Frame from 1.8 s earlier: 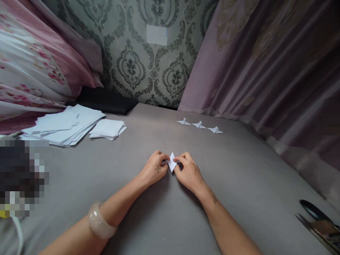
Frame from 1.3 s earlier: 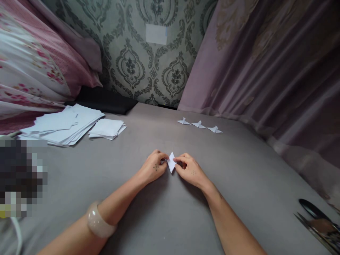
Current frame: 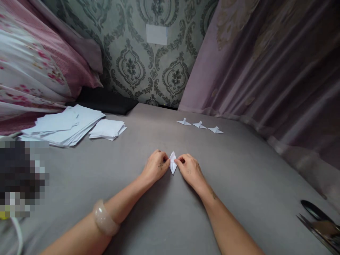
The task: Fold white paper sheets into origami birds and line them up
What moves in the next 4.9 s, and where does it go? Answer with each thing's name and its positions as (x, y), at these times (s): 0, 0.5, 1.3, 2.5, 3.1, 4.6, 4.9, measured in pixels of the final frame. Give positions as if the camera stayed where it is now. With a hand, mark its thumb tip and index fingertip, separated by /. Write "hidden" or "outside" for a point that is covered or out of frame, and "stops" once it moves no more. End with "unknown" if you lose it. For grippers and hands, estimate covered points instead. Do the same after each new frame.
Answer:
white folded paper bird: (173, 162) (173, 162) (173, 161) (175, 163) (189, 161) stops
left hand: (167, 160)/(168, 163) (167, 163)/(173, 164) (170, 161)/(168, 160) (179, 157)/(177, 158) (188, 158)/(189, 158) (191, 162)/(193, 157) (189, 160)/(190, 157)
right hand: (176, 160)/(177, 163) (178, 160)/(177, 160) (178, 162)/(178, 163) (178, 161)/(174, 165) (194, 161)/(191, 158) (197, 160)/(192, 162) (198, 160)/(193, 163)

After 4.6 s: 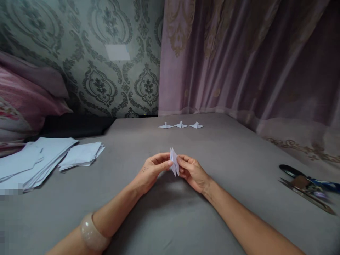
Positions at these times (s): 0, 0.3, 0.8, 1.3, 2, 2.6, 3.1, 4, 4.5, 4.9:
white folded paper bird: (174, 161) (174, 162) (172, 163) (171, 164) (173, 167) (173, 169) (172, 170) (171, 163) (173, 164) (172, 170)
left hand: (173, 162)/(174, 156) (170, 160)/(172, 157) (173, 163)/(170, 163) (173, 162)/(168, 156) (176, 164)/(176, 164) (177, 164)/(177, 167) (178, 166)/(176, 169) (172, 160)/(175, 163) (170, 161)/(171, 154) (165, 173)/(173, 169)
right hand: (177, 158)/(175, 161) (178, 158)/(175, 162) (174, 163)/(170, 162) (171, 163)/(168, 161) (176, 161)/(175, 163) (175, 161)/(179, 163) (177, 162)/(180, 155) (177, 158)/(175, 166) (176, 161)/(176, 165) (176, 168)/(177, 172)

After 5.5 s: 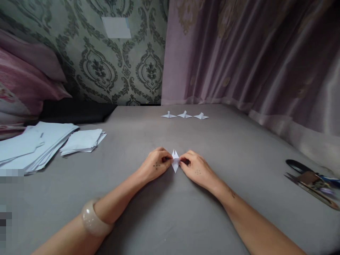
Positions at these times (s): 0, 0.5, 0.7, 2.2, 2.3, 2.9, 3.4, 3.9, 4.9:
white folded paper bird: (175, 161) (175, 160) (175, 160) (175, 161) (175, 160) (174, 160) (175, 161) (175, 161) (179, 149)
left hand: (171, 160)/(174, 162) (171, 156)/(171, 160) (171, 156)/(170, 160) (171, 158)/(169, 160) (170, 158)/(170, 158) (165, 168)/(169, 171) (160, 160)/(169, 164) (170, 160)/(170, 161) (181, 156)/(178, 152)
right hand: (182, 162)/(178, 163) (181, 157)/(179, 161) (180, 158)/(180, 162) (179, 159)/(181, 162) (179, 158)/(181, 160) (184, 167)/(174, 163) (189, 166)/(179, 167) (185, 166)/(176, 167) (183, 151)/(186, 151)

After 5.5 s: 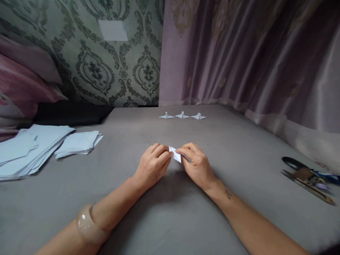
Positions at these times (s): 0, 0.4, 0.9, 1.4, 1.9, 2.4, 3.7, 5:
white folded paper bird: (175, 154) (172, 159) (171, 158) (171, 159) (170, 159) (171, 159) (173, 160) (169, 159)
left hand: (169, 157)/(173, 157) (169, 164)/(169, 167) (170, 158)/(166, 167) (170, 158)/(167, 165) (169, 160)/(167, 164) (169, 161)/(165, 165) (170, 163)/(179, 166) (160, 152)/(162, 151)
right hand: (182, 154)/(175, 152) (180, 163)/(175, 165) (177, 159)/(175, 162) (176, 159)/(175, 161) (176, 160)/(175, 162) (176, 161)/(176, 163) (182, 161)/(176, 160) (173, 171)/(169, 167)

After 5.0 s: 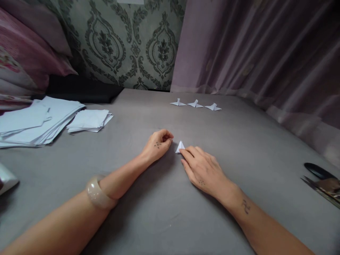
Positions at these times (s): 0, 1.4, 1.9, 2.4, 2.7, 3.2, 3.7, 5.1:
left hand: (171, 140)/(173, 139) (174, 148)/(180, 147) (180, 150)/(183, 147) (180, 145)/(182, 148) (179, 148)/(180, 148) (180, 147)/(178, 153) (171, 150)/(179, 144) (173, 151)/(183, 149)
right hand: (184, 161)/(180, 156) (192, 155)/(184, 154) (192, 153)/(187, 151) (188, 147)/(183, 148) (185, 151)/(184, 151) (186, 148)/(184, 151) (197, 149)/(190, 141) (194, 152)/(187, 150)

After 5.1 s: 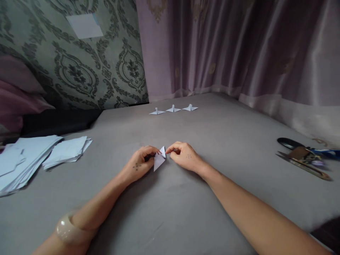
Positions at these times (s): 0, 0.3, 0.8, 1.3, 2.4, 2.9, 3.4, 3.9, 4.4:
left hand: (151, 159)/(161, 155) (155, 159)/(161, 156) (156, 157)/(160, 156) (160, 155)/(158, 160) stops
right hand: (172, 155)/(166, 155) (167, 156)/(163, 155) (167, 155)/(165, 158) (169, 153)/(165, 153) (156, 150)/(160, 156) (158, 151)/(160, 156) (157, 153)/(162, 155) (159, 153)/(164, 156) (159, 154)/(164, 155)

